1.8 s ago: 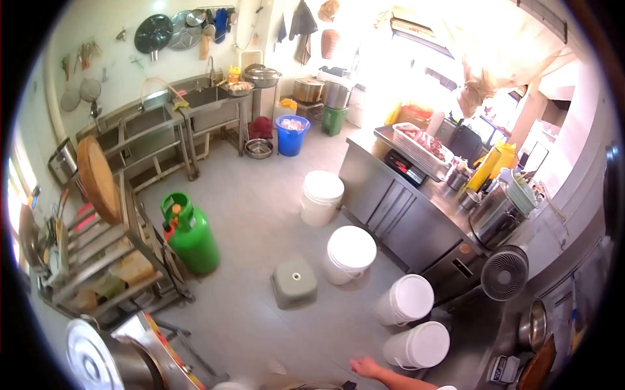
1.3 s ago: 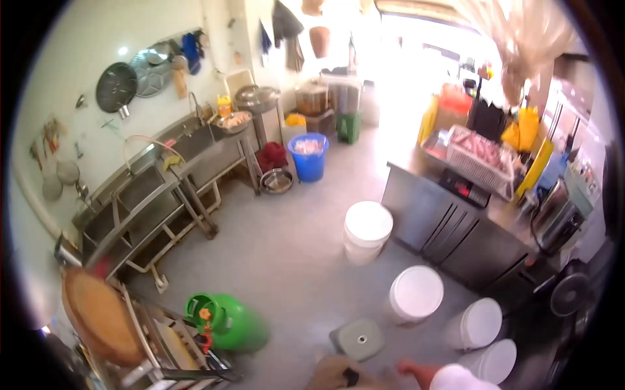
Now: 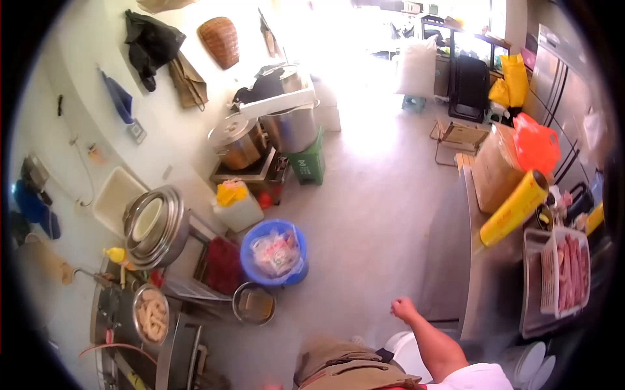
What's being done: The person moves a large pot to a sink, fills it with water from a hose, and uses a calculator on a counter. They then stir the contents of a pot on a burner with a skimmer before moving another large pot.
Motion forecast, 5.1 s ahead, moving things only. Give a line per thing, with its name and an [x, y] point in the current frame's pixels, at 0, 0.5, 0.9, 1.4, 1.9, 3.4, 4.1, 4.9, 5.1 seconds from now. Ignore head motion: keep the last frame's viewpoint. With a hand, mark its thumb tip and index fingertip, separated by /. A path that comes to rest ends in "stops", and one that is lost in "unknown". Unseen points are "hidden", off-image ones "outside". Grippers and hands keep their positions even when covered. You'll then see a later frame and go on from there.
white foam box holding a steel lid and black bag: [274, 96] [274, 96] [274, 96] [278, 92] [279, 88] [315, 60] [311, 68] [308, 60] [308, 58]
white sheet: hidden hidden [298, 125] [298, 125] [298, 125] [298, 125] [298, 125] [293, 118] [288, 109]
left hand: outside [263, 226]/[262, 229] [253, 140]/[254, 141] [234, 96]/[239, 103] [238, 90]/[240, 96] [304, 60]/[302, 64] [306, 63]/[304, 69] [300, 90]/[299, 93] [295, 83]/[294, 85]
right hand: [393, 303]/[392, 308] [399, 243]/[400, 246] [366, 169]/[368, 173] [307, 77]/[309, 82] [303, 73]/[304, 74] [330, 45]/[330, 47] [316, 54]/[316, 56] [311, 56]/[309, 53] [309, 53]/[308, 50]

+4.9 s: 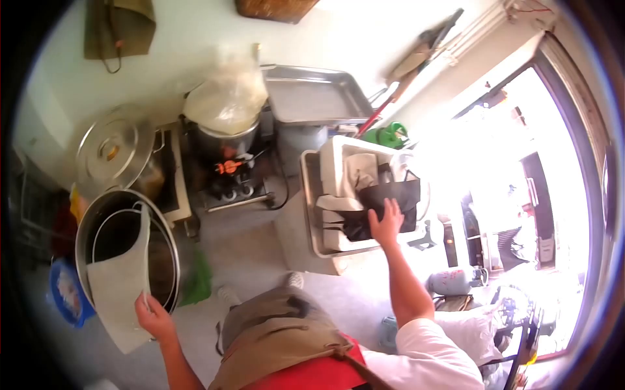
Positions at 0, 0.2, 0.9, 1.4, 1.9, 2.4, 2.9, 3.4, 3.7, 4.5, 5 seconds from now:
white foam box holding a steel lid and black bag: [371, 194] [374, 193] [351, 208] stops
white sheet: [122, 288] [118, 280] [385, 169] [371, 178] stops
large steel stockpot: [132, 253] [132, 253] [132, 253] [132, 253] [132, 253] [132, 253] [143, 255] [136, 258] [133, 257] [128, 278] [128, 278]
smaller steel stockpot with a worn label: [129, 244] [129, 244] [129, 244] [129, 244] [137, 262] [134, 263] [134, 264] [131, 264] [130, 264] [131, 276] [83, 286]
left hand: [150, 298]/[147, 296] [136, 297]/[131, 292] [376, 243]/[385, 225] [145, 312]/[133, 312] [110, 291]/[102, 292] [104, 294]/[96, 287] [113, 316]/[89, 311] [113, 311]/[90, 309] [111, 308]/[94, 306] [124, 319]/[114, 313] [52, 323]/[57, 325]
right hand: [372, 212]/[387, 197] [381, 204]/[395, 195] [432, 204]/[428, 196] [428, 216]/[434, 209] [213, 293]/[214, 284] [176, 267]/[177, 260] [156, 258]/[155, 252] [173, 292]/[176, 282] [171, 284]/[175, 280] [177, 300]/[179, 297] [122, 294]/[116, 288]

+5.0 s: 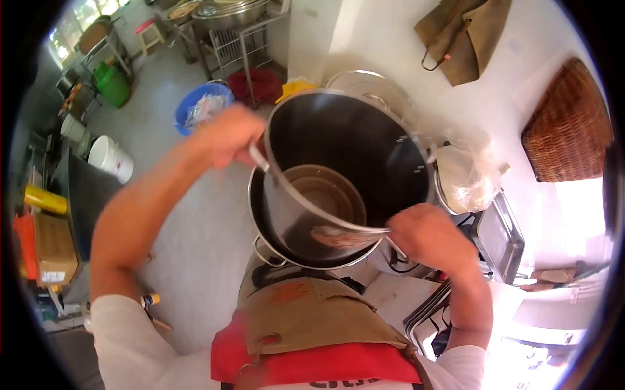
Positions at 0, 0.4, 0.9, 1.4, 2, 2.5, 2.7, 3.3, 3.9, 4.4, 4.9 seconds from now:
large steel stockpot: [308, 234] [308, 234] [321, 198] [299, 179] [182, 204] [176, 280] [173, 302] [135, 246] [104, 119] [104, 67] [121, 40]
smaller steel stockpot with a worn label: [342, 174] [443, 193] [473, 257] [449, 259] [362, 212] [308, 201] [304, 203] [239, 184] hidden hidden hidden
left hand: [265, 132]/[268, 142] [397, 45]/[389, 73] [267, 228]/[266, 236] [231, 184]/[225, 190] [150, 232]/[152, 240] [162, 300]/[169, 307] [162, 333]/[168, 332] [114, 276]/[117, 282] [72, 125]/[73, 131] [77, 83]/[77, 86] [98, 49]/[98, 47]
right hand: [399, 236]/[404, 229] [534, 263]/[550, 256] [554, 287]/[546, 299] [532, 277]/[528, 293] [369, 194]/[387, 204] [284, 244]/[293, 244] [284, 250]/[295, 246] [178, 219]/[185, 219] [135, 91]/[137, 92] [127, 48]/[130, 48] [141, 32]/[143, 31]

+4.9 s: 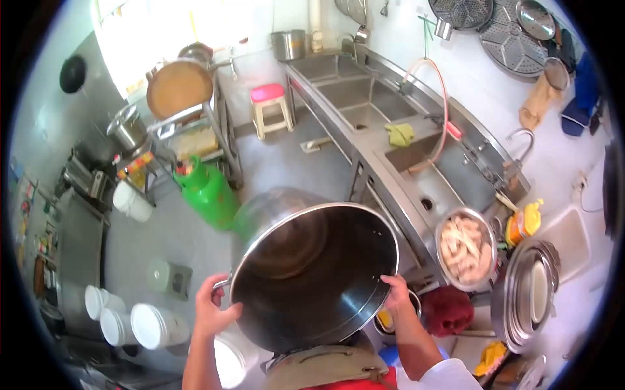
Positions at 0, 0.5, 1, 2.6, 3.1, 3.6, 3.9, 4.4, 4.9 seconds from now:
large steel stockpot: [312, 271] [263, 103] [278, 43] hidden hidden [311, 41] [307, 41] [327, 39] [340, 27]
translucent hose with a red stripe: [445, 102] [445, 102] [445, 102] [445, 102] [445, 102] [445, 102] [457, 102] [458, 51] [424, 57]
left hand: [240, 307]/[226, 280] [205, 112]/[201, 113] [233, 43]/[232, 49] unknown
right hand: [383, 277]/[381, 266] [329, 102]/[326, 99] [318, 42]/[321, 45] unknown

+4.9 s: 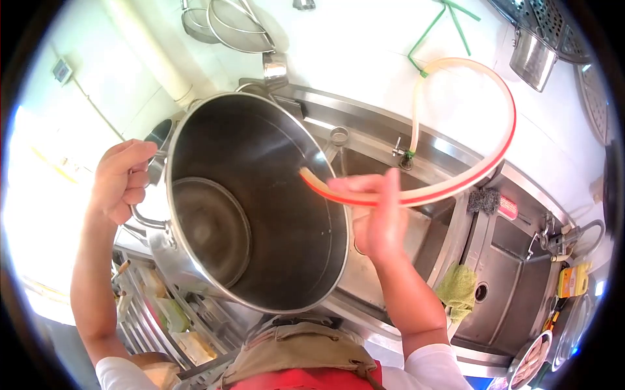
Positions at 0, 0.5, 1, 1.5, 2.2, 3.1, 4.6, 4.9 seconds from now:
large steel stockpot: [249, 203] [256, 197] [262, 201] [265, 208] [269, 213] [257, 225] [252, 217] [254, 214]
translucent hose with a red stripe: [503, 151] [470, 170] [443, 173] [442, 184] [431, 165] [475, 169] [416, 212] [435, 165]
left hand: [150, 146]/[136, 157] [166, 144]/[155, 151] [173, 141]/[158, 150] [177, 147]/[160, 154] [186, 162]/[162, 164] [179, 175]/[156, 183] [150, 169]/[142, 181] [146, 171]/[135, 183]
right hand: [393, 172]/[362, 185] [331, 143]/[312, 140] [318, 157]/[284, 158] [299, 232]/[270, 236] [314, 273]/[307, 280] [379, 233]/[372, 243] [319, 282]/[303, 297] [287, 123]/[265, 128]

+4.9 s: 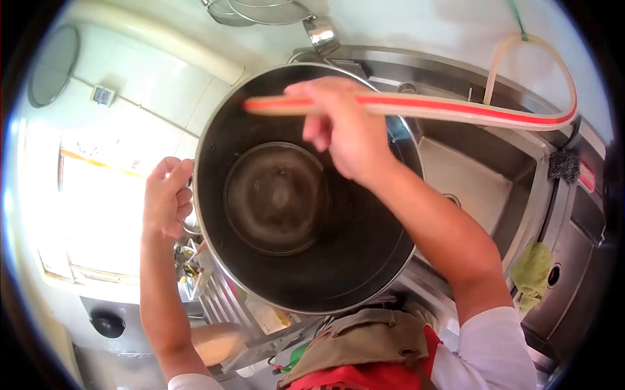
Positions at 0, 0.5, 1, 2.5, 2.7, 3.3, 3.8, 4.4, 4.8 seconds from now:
large steel stockpot: [308, 188] [308, 176] [352, 162] [348, 166] [351, 168] [380, 179] [374, 177] [377, 184] [388, 182]
translucent hose with a red stripe: [508, 119] [575, 151] [571, 129] [562, 110] stops
left hand: [188, 162]/[179, 175] [192, 143]/[181, 159] [249, 105]/[218, 116] [434, 145]/[404, 117] [454, 164]/[429, 135] [493, 194]/[480, 165] [491, 191]/[476, 164] [477, 198]/[459, 173] [492, 181]/[472, 170]
right hand: [312, 85]/[289, 96] [479, 167]/[464, 165] [484, 225]/[482, 225] [454, 107]/[443, 109] [451, 113]/[440, 114] [471, 126]/[458, 122] [469, 127]/[456, 122] [465, 124]/[459, 129] [469, 125]/[456, 123]

